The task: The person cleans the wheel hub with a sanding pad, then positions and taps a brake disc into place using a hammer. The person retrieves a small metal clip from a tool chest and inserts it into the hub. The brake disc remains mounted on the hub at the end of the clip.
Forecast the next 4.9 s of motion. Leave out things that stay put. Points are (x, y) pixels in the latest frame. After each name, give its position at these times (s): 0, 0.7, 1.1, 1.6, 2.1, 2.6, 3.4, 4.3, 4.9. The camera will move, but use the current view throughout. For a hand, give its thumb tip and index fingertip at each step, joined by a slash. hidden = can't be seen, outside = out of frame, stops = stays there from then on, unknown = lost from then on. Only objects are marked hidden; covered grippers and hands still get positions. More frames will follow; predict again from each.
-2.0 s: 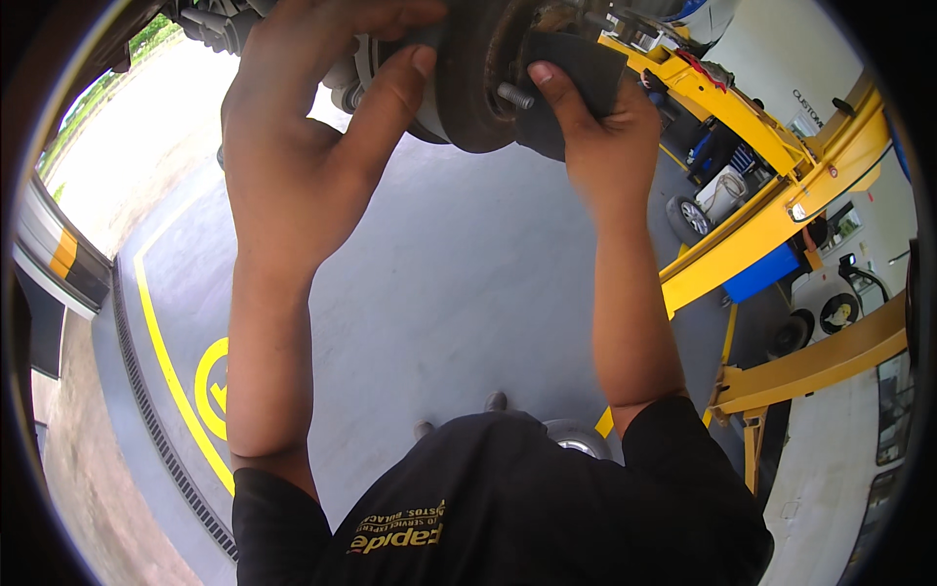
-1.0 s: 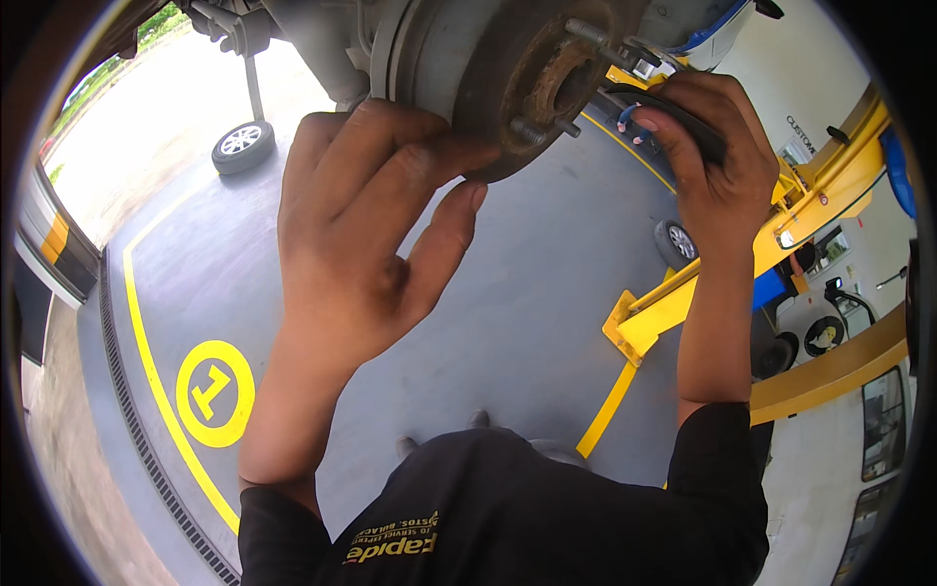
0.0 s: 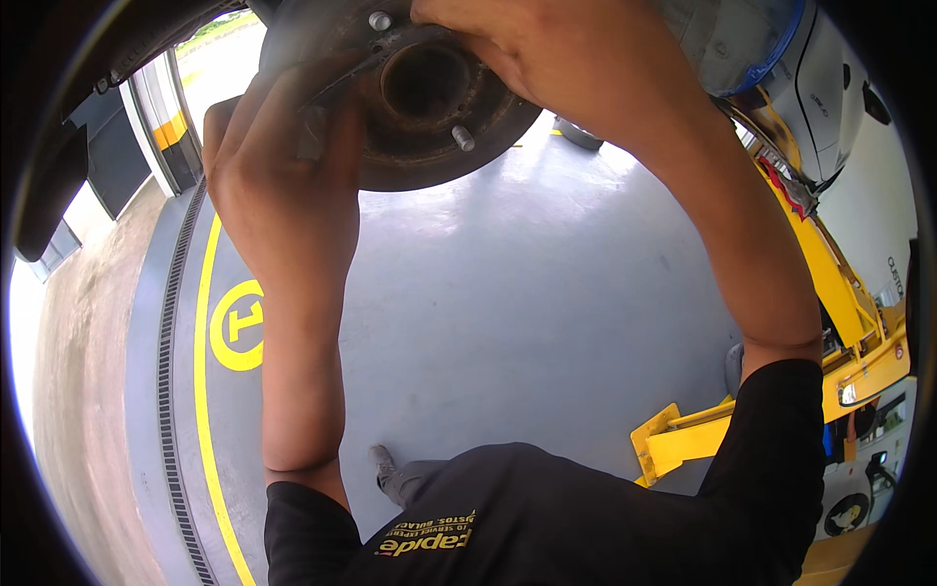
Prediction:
dark sanding pad: (363, 67) (349, 107) (356, 116) (366, 65) (493, 110) (533, 129) (592, 120) (498, 159) (636, 290)
left hand: (350, 97)/(342, 64) (350, 126)/(332, 109) (356, 133)/(345, 120) (340, 86)/(344, 64) (399, 45)/(428, 22) (535, 70)/(557, 68) (577, 61)/(588, 64) outside (229, 217)/(253, 188)
right hand: (471, 27)/(470, 20) (422, 53)/(425, 44) (415, 71)/(416, 58) (445, 72)/(459, 45) (474, 111)/(475, 118) (492, 145)/(478, 153) (555, 141)/(552, 147) (522, 171)/(535, 146) (643, 300)/(661, 295)

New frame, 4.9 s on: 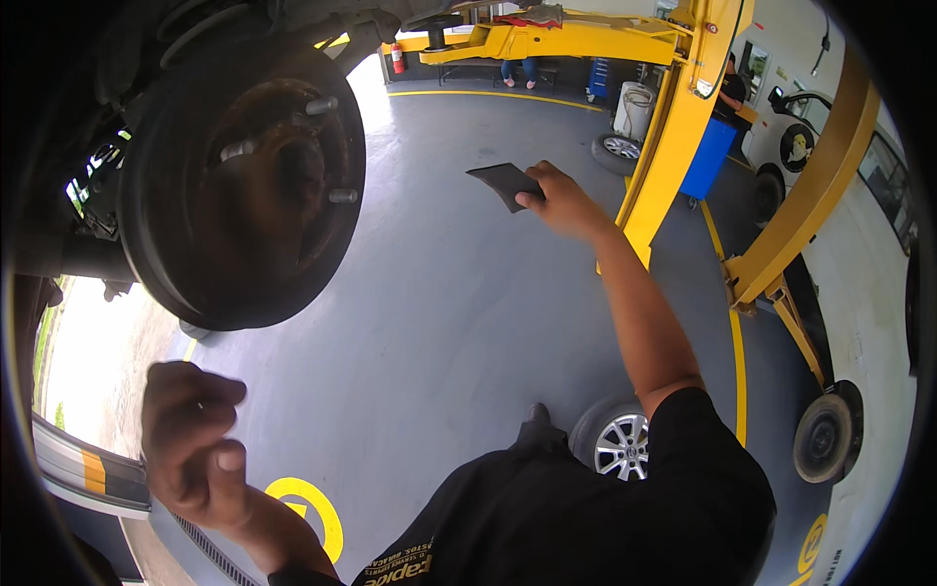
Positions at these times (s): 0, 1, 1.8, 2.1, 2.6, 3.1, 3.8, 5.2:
dark sanding pad: (505, 183) (629, 31) hidden hidden hidden hidden hidden hidden
rusty round brake disc (drum): (256, 179) (256, 179) (256, 179) (256, 179) (256, 179) (197, 264) (189, 273) (182, 275)
left hand: (239, 449)/(225, 409) (458, 304)/(456, 294) (369, 324)/(355, 306) unknown
right hand: (517, 184)/(524, 167) (639, 33)/(643, 41) (548, 50)/(504, 29) (433, 66)/(356, 36) (350, 73)/(313, 51) (270, 132)/(220, 123) (261, 137)/(219, 122) (285, 168)/(249, 145)

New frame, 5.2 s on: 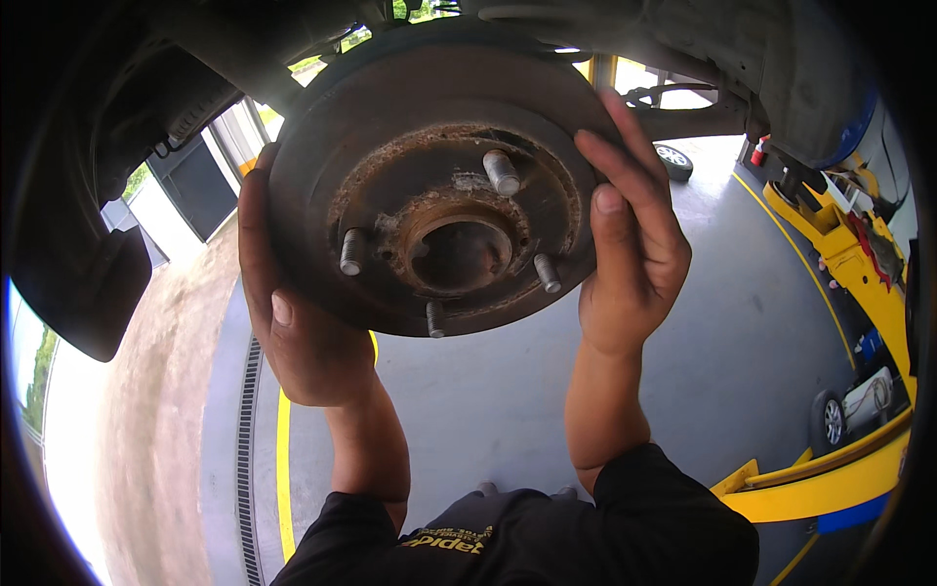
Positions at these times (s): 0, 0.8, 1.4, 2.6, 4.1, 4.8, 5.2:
ball-peen hammer with wooden handle: hidden hidden hidden hidden (867, 480) (522, 348) (524, 358)
rusty round brake disc (drum): (447, 198) (457, 198) (455, 192) (413, 178) (444, 195) (508, 204) (508, 204)
left hand: (260, 264)/(248, 129) (228, 189)/(203, 110) (250, 178)/(244, 123) (245, 185)/(274, 155) (309, 91)/(339, 41) (456, 54)/(479, 9) (464, 56)/(482, 18)
right hand: (616, 206)/(602, 149) (721, 172)/(694, 89) (693, 117)/(654, 71) (558, 117)/(551, 117) unknown

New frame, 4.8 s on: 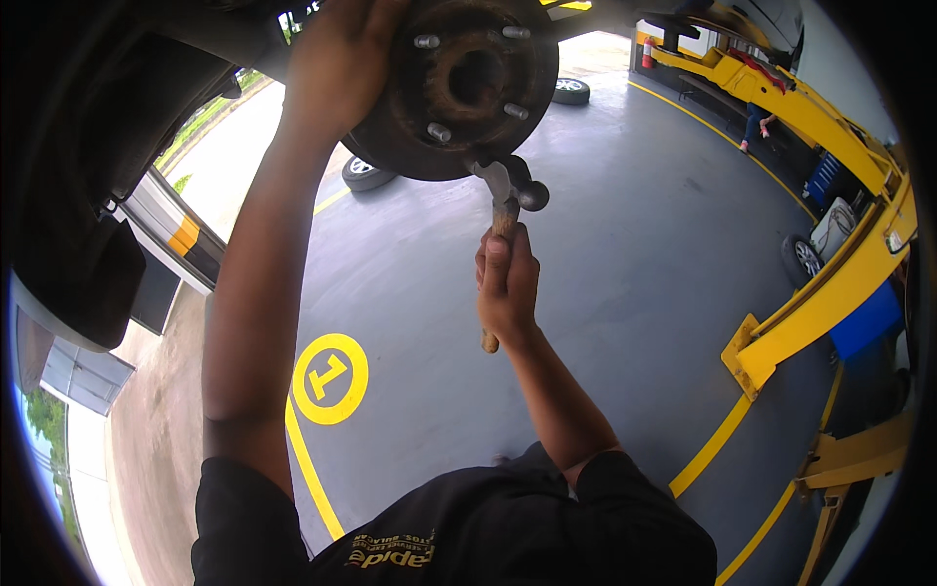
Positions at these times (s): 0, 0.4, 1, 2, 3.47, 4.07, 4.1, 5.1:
ball-peen hammer with wooden handle: (504, 220) (509, 229) (618, 240) (635, 267) (597, 268) (701, 324) (702, 322) (600, 268)
right hand: (496, 238)/(487, 249) (497, 224)/(486, 245) (605, 268)/(568, 266) (624, 296)/(578, 260) (600, 270)/(571, 288) (689, 358)/(625, 297) (697, 355)/(633, 293) (607, 289)/(556, 249)

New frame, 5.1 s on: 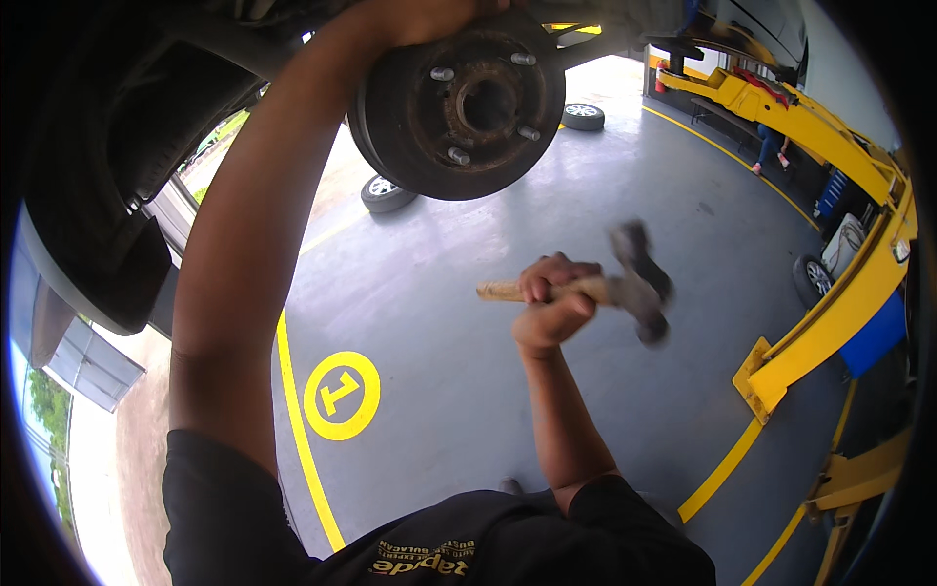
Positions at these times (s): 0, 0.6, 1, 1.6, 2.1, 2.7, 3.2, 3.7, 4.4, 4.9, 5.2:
ball-peen hammer with wooden handle: (597, 290) (643, 314) (549, 262) (592, 277) (617, 213) (567, 154) (616, 199) (548, 308) (681, 230) (589, 190) (633, 214)
left hand: outside/(514, 2) outside (317, 42)/(329, 21) (408, 177)/(366, 172) (330, 211)/(308, 206) (298, 216)/(260, 194) (283, 151)/(264, 113) (299, 322)/(314, 310) (323, 247)/(346, 239) (271, 171)/(277, 128) (280, 172)/(289, 131)
right hand: (601, 309)/(557, 273) (650, 335)/(586, 303) (569, 281)/(528, 278) (602, 280)/(574, 306) (614, 223)/(583, 210) (568, 158)/(559, 184) (627, 215)/(591, 237) (515, 301)/(487, 289) (703, 257)/(638, 220) (601, 189)/(570, 218) (630, 202)/(585, 213)

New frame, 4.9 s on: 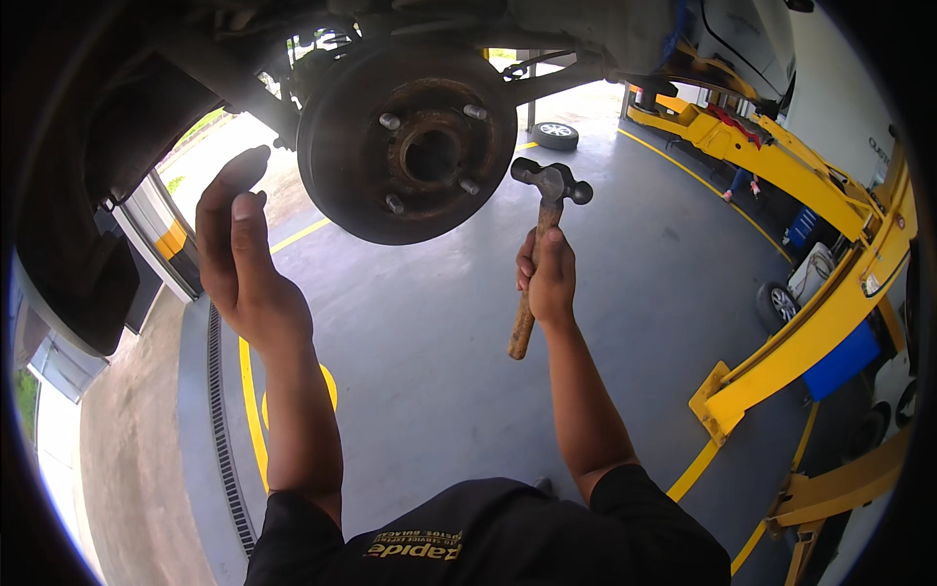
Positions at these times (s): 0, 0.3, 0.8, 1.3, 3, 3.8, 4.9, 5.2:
ball-peen hammer with wooden handle: (548, 223) (586, 253) (600, 307) (403, 247) hidden hidden hidden hidden
rusty round brake disc (drum): (414, 144) (414, 144) (414, 144) (414, 144) (414, 144) (387, 129) (367, 144) (359, 145)
left hand: (236, 202)/(244, 155) (245, 203)/(256, 158) (215, 243)/(227, 208) (199, 260)/(217, 227) (215, 168)/(219, 116) (257, 180)/(245, 109) (216, 162)/(235, 163) (217, 167)/(232, 172)
right hand: (559, 223)/(527, 249) (583, 243)/(539, 248) (555, 319)/(509, 289) (387, 274)/(404, 276) unknown

